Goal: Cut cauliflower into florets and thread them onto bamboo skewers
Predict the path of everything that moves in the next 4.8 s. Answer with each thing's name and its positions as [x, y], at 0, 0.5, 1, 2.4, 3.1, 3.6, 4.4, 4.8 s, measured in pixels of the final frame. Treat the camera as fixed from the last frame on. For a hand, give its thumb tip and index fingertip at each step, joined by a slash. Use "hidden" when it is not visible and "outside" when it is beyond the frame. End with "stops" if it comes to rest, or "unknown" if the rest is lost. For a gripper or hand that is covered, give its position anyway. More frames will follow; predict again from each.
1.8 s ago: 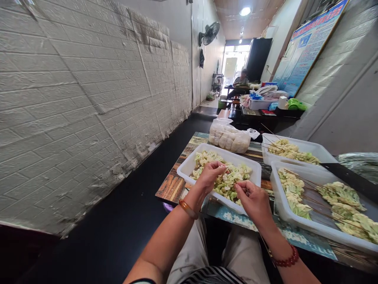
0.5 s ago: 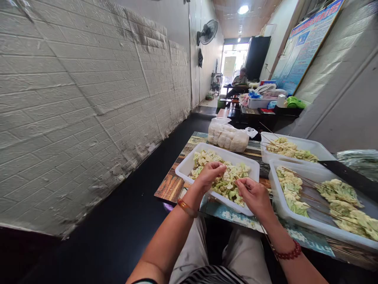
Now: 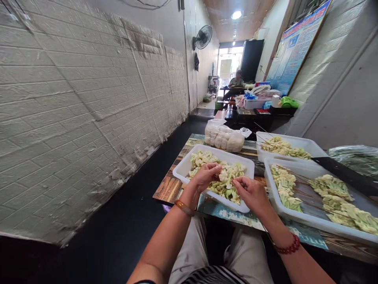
bamboo skewer with cauliflower: [234, 181] [236, 179] [231, 180] [231, 181] [241, 178] [243, 178] stops
cauliflower floret: hidden hidden hidden hidden hidden hidden [222, 176] [217, 165]
left hand: [223, 167]/[221, 173] [223, 169]/[222, 169] [223, 170]/[220, 171] [224, 167]/[222, 174] [212, 156]/[215, 159] [214, 164]/[216, 165] [222, 181]/[222, 184] [223, 165]/[217, 167]
right hand: [234, 181]/[233, 186] [232, 179]/[234, 190] [228, 179]/[230, 187] [228, 181]/[229, 188] [240, 176]/[238, 177] [242, 175]/[240, 176] stops

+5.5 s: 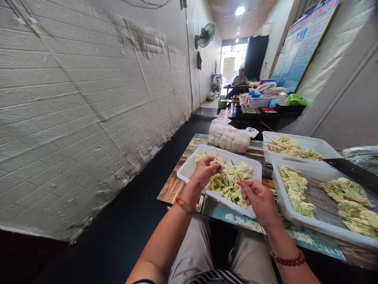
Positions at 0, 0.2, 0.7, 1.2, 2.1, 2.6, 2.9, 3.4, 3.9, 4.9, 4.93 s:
left hand: [222, 165]/[216, 160] [221, 163]/[215, 159] [222, 162]/[218, 161] [221, 163]/[219, 161] [222, 166]/[221, 158] [222, 165]/[221, 161] [222, 165]/[221, 161] [222, 164]/[220, 163] [222, 165]/[222, 163] stops
right hand: [241, 183]/[238, 186] [239, 184]/[237, 186] [236, 185]/[234, 187] [234, 186]/[233, 190] [234, 186]/[233, 191] [234, 187]/[232, 192] stops

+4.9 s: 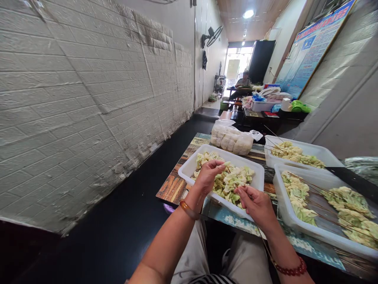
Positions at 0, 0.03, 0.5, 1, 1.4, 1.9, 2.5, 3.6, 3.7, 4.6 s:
bamboo skewer with cauliflower: [238, 188] [238, 188] [238, 188] [239, 187] [240, 187] [241, 186] [245, 183] [253, 183] stops
cauliflower floret: [226, 166] [226, 166] [227, 167] [227, 168] [228, 168] [229, 169] [234, 169] hidden hidden hidden
left hand: [226, 166]/[226, 166] [226, 166]/[226, 166] [228, 167]/[228, 166] [228, 165]/[228, 170] [229, 167]/[229, 172] [230, 168]/[228, 175] [221, 158]/[229, 163] [241, 181]/[237, 183] [242, 183]/[237, 185] [231, 164]/[230, 167]
right hand: [238, 189]/[234, 196] [238, 189]/[234, 195] [239, 188]/[235, 195] [238, 188]/[235, 194] [239, 188]/[237, 196] [239, 188]/[237, 196] [245, 183]/[240, 189] [251, 181]/[247, 182] [253, 181]/[249, 182] [253, 182]/[245, 182]

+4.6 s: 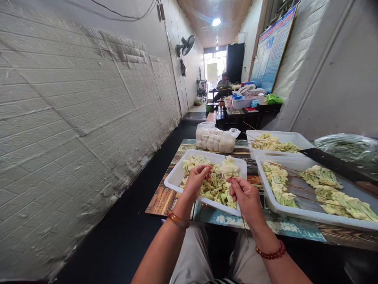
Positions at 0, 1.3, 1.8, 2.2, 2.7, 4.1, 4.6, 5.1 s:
bamboo skewer with cauliflower: [233, 180] [236, 179] [234, 179] [223, 182] [219, 185] [219, 187] [220, 185] [223, 179]
cauliflower floret: hidden [216, 171] [212, 169] [206, 166] [204, 167] [206, 171] [208, 171] hidden
left hand: [211, 167]/[212, 169] [215, 180]/[216, 182] [215, 174]/[213, 174] [206, 167]/[206, 167] [204, 168]/[204, 167] [206, 173]/[205, 175] [204, 168]/[206, 169] [195, 158]/[203, 159]
right hand: [232, 180]/[226, 182] [234, 178]/[230, 180] [233, 179]/[229, 181] [223, 184]/[220, 187] [218, 187]/[216, 190] [217, 189]/[217, 194] [219, 186]/[218, 191] [224, 180]/[222, 186]

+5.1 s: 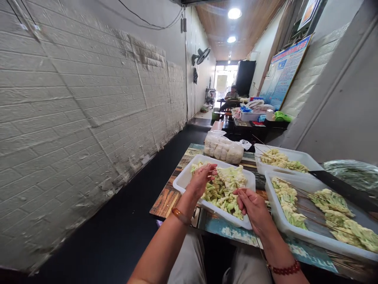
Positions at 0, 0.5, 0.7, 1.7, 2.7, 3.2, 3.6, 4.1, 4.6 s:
bamboo skewer with cauliflower: [237, 189] [238, 190] [235, 189] [244, 188] [247, 188] [248, 187] [271, 185] [294, 193] [291, 193]
left hand: [210, 163]/[217, 166] [231, 172]/[226, 173] [229, 170]/[222, 170] [240, 170]/[233, 170] [252, 179]/[247, 179] [251, 178]/[246, 178] [232, 177]/[226, 173] [232, 181]/[227, 176] [233, 183]/[229, 178]
right hand: [238, 190]/[235, 196] [238, 192]/[232, 195] [237, 193]/[230, 195] [244, 191]/[237, 195] [245, 192]/[242, 202] [247, 191]/[241, 196] [274, 190]/[264, 192] [294, 201]/[286, 204] [294, 201]/[281, 203]

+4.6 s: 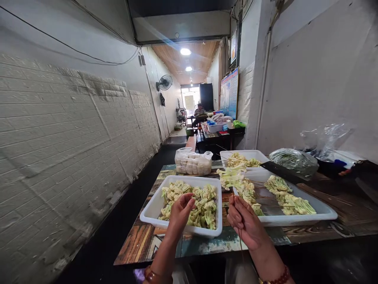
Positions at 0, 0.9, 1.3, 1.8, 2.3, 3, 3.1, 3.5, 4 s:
bamboo skewer with cauliflower: [233, 192] [199, 206] [197, 203] [203, 200] [246, 179] [270, 167] [271, 169] [284, 180] [277, 177]
left hand: [196, 199]/[194, 195] [191, 187]/[191, 188] [191, 187]/[191, 187] [194, 186]/[191, 185] [235, 190]/[231, 188] [264, 175]/[258, 180] [262, 177]/[258, 181] [272, 182]/[266, 187] [262, 179]/[262, 184]
right hand: [234, 199]/[229, 204] [200, 207]/[198, 214] [199, 207]/[198, 216] [202, 206]/[205, 216] [245, 185]/[237, 188] [299, 207]/[285, 204] [309, 216]/[294, 211] [319, 225]/[303, 222] [334, 232]/[316, 227]

